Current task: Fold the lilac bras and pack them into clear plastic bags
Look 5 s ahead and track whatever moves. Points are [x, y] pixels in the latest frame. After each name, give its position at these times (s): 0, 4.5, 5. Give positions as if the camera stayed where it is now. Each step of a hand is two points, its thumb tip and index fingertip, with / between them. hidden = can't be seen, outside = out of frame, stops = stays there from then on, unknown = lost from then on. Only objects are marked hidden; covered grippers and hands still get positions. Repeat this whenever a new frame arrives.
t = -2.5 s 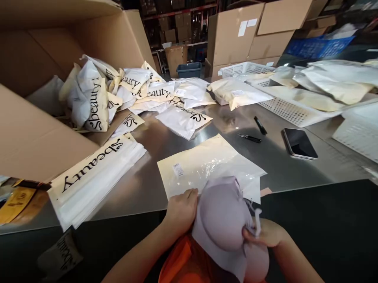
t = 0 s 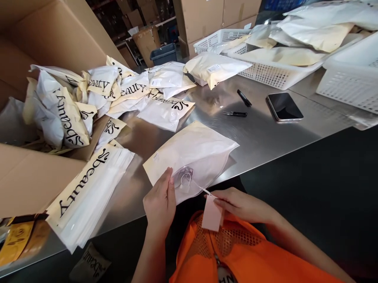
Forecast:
clear plastic bag with cream edge: [165, 112] [150, 108] [185, 157]
left hand: [171, 180]/[173, 169] [123, 64]/[127, 72] [180, 205]/[185, 204]
right hand: [214, 199]/[209, 203] [219, 141]/[219, 144] [232, 156]/[228, 147]

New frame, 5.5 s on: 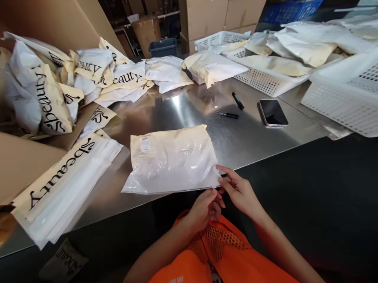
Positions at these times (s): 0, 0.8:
clear plastic bag with cream edge: [172, 161] [194, 162]
left hand: [218, 189]/[220, 200] [159, 215]/[160, 224]
right hand: [220, 178]/[216, 167] [224, 169]/[228, 170]

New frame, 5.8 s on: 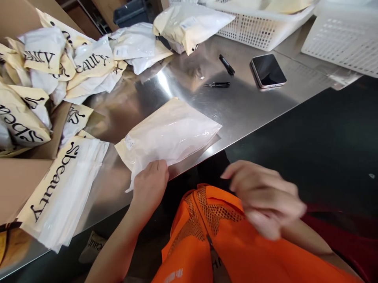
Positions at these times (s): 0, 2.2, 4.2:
clear plastic bag with cream edge: [168, 140] [118, 170] [126, 169]
left hand: [163, 168]/[163, 174] [152, 177]/[151, 163] [173, 174]/[175, 165]

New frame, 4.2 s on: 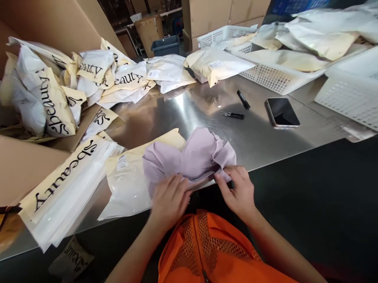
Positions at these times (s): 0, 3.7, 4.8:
clear plastic bag with cream edge: [136, 179] [136, 179] [152, 171]
lilac bra: [188, 160] [177, 173] hidden
left hand: [179, 193]/[183, 184] [69, 247]/[71, 254] [141, 205]/[149, 201]
right hand: [219, 174]/[221, 176] [173, 167]/[172, 153] unknown

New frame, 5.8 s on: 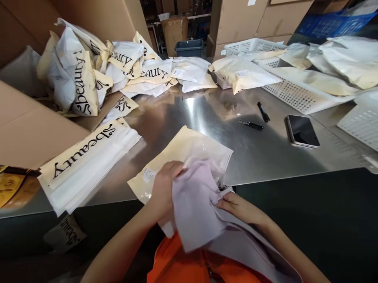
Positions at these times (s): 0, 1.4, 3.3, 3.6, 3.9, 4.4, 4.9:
clear plastic bag with cream edge: [180, 161] [206, 155] [187, 163] [186, 171] [191, 168] [191, 157] [183, 171]
left hand: [185, 171]/[187, 172] [184, 184]/[179, 162] [151, 199]/[145, 215] [143, 193]/[133, 209] [139, 153]/[143, 164] [138, 147]/[143, 151] [181, 163]/[179, 147]

